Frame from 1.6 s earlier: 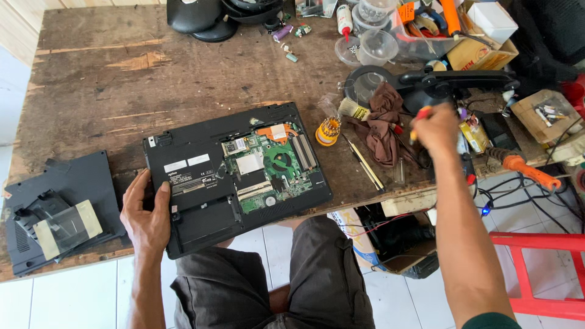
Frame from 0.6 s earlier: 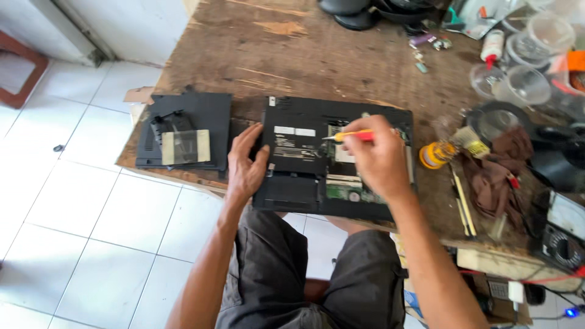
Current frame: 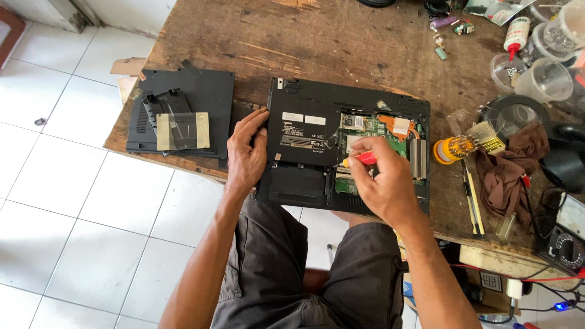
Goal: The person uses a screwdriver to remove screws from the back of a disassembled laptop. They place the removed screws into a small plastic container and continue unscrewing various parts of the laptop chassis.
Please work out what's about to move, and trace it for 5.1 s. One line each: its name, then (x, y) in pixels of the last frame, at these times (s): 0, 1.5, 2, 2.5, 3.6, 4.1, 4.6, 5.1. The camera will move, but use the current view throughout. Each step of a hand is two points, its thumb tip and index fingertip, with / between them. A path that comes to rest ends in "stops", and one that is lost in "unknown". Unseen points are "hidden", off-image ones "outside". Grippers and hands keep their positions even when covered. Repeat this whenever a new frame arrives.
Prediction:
red and yellow screwdriver: (356, 160) (431, 131) (549, 95) (472, 56) (377, 139) (356, 136) (346, 132) (343, 131)
small clear plastic container: (546, 80) (546, 80) (550, 79) (456, 24) (254, 58) stops
right hand: (352, 159)/(353, 147) (421, 116)/(428, 117) (532, 99)/(543, 104) (452, 56)/(459, 48) (370, 135)/(373, 128) (352, 138)/(354, 125) (337, 136)/(340, 129) (336, 135)/(338, 121)

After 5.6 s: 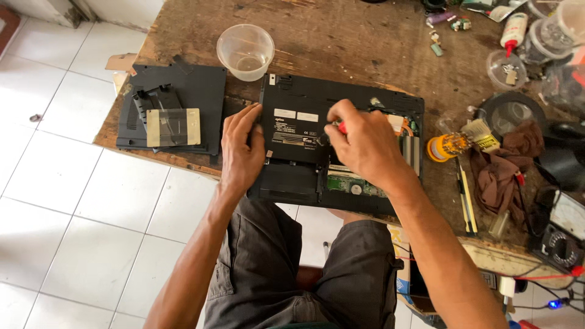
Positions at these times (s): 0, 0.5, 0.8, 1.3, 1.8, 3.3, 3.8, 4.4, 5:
left hand: (258, 130)/(262, 109) (328, 142)/(335, 125) (331, 142)/(327, 140) (326, 142)/(328, 135) (329, 142)/(328, 138) (317, 140)/(326, 118) (318, 139)/(330, 116) (318, 142)/(327, 114) (317, 139)/(329, 110)
right hand: (327, 125)/(331, 121) (330, 132)/(332, 119) (323, 116)/(333, 114) (328, 127)/(332, 110) (333, 125)/(337, 115) (327, 113)/(346, 120) (327, 123)/(336, 113) (325, 114)/(341, 107) (334, 135)/(336, 111)

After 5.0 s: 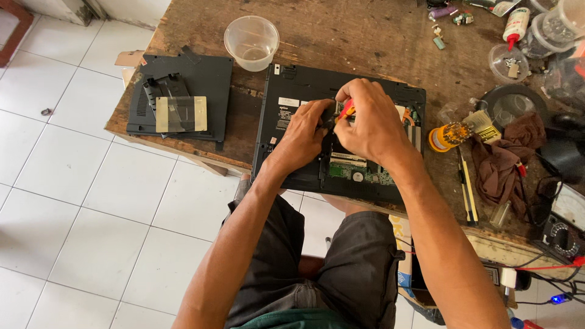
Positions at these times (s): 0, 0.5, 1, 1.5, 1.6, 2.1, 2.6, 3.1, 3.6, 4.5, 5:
red and yellow screwdriver: (346, 110) (349, 110) (355, 106) (364, 106) (365, 103) (364, 93) (354, 88) (339, 75) (340, 75) (341, 87) (349, 81)
left hand: (322, 129)/(334, 100) (323, 132)/(333, 103) (335, 133)/(332, 123) (332, 122)/(333, 123) (332, 122)/(331, 123) (243, 37)/(240, 37) (246, 47)/(237, 44) (328, 96)/(337, 79) (320, 101)/(333, 85) (324, 98)/(328, 97) (324, 102)/(330, 95)
right hand: (338, 123)/(340, 99) (343, 117)/(342, 95) (352, 110)/(354, 86) (361, 105)/(367, 87) (364, 100)/(370, 83) (360, 91)/(364, 89) (350, 88)/(355, 82) (328, 75)/(344, 73) (337, 84)/(338, 69) (332, 63)/(354, 83) (354, 88)/(345, 70)

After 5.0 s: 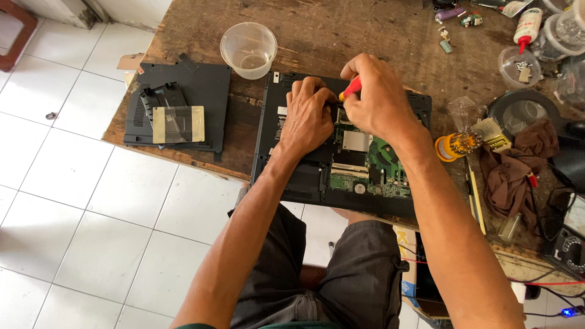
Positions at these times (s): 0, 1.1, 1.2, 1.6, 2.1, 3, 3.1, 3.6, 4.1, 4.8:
red and yellow screwdriver: (350, 90) (353, 84) (352, 87) (360, 87) (393, 110) (327, 83) (310, 73) (285, 56) (283, 55) (280, 54)
left hand: (324, 110)/(330, 103) (332, 110)/(331, 102) (333, 111)/(331, 102) (334, 108)/(331, 102) (324, 87)/(318, 87) (277, 104)/(263, 75) (277, 105)/(260, 76) (272, 95)/(254, 67) (278, 90)/(272, 65) (279, 91)/(266, 64)
right hand: (356, 97)/(346, 79) (343, 86)/(344, 74) (352, 98)/(348, 76) (360, 91)/(357, 75) (391, 111)/(398, 97) (325, 80)/(328, 75) (305, 71)/(308, 69) (276, 58)/(282, 55) (263, 54)/(263, 49) (283, 60)/(274, 45)

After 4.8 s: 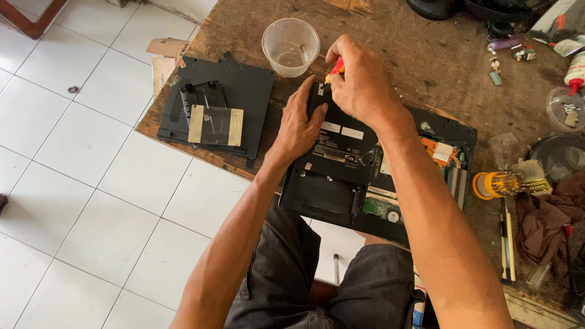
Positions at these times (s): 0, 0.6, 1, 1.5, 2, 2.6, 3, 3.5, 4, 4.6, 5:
red and yellow screwdriver: (335, 69) (325, 100) (319, 104) (318, 101) (318, 101) (340, 138) (331, 208) (321, 198) (312, 188) (318, 190) (315, 225)
black laptop with exposed motherboard: (382, 163) (384, 177) (384, 178) (385, 178) (385, 178) (385, 178) (387, 180) (384, 172) stops
left hand: (324, 106)/(314, 76) (318, 127)/(305, 102) (313, 124)/(313, 111) (315, 123)/(312, 112) (309, 120)/(309, 110) (310, 121)/(307, 108) (295, 193)/(295, 170) (316, 239)/(295, 197) (311, 237)/(291, 194) (305, 235)/(288, 198) (298, 233)/(287, 203)
right hand: (337, 76)/(331, 60) (319, 106)/(322, 100) (307, 105)/(320, 104) (308, 102)/(316, 104) (303, 104)/(319, 103) (335, 140)/(341, 127) (323, 210)/(325, 205) (298, 205)/(315, 205) (310, 194)/(302, 179) (305, 194)/(306, 180) (303, 229)/(303, 218)

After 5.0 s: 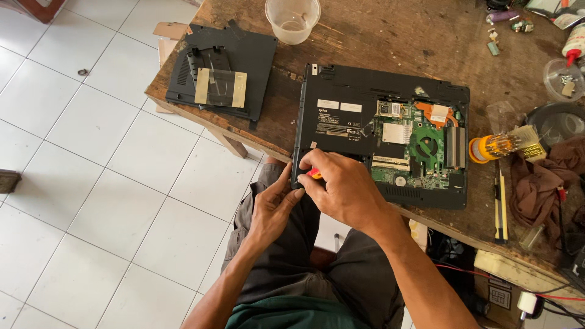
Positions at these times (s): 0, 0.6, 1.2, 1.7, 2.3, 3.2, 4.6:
red and yellow screwdriver: (314, 173) hidden hidden hidden (300, 185) (300, 183) hidden
left hand: (299, 194)/(288, 166) (302, 194)/(303, 191) (293, 189)/(294, 175) (292, 189)/(291, 187) (296, 192)/(294, 183) (286, 195)/(289, 191) (296, 190)/(290, 183)
right hand: (302, 177)/(302, 167) (286, 178)/(292, 177) (279, 184)/(290, 184) (285, 187)/(290, 182) (281, 198)/(299, 182) (280, 182)/(299, 169) (294, 181)/(299, 172)

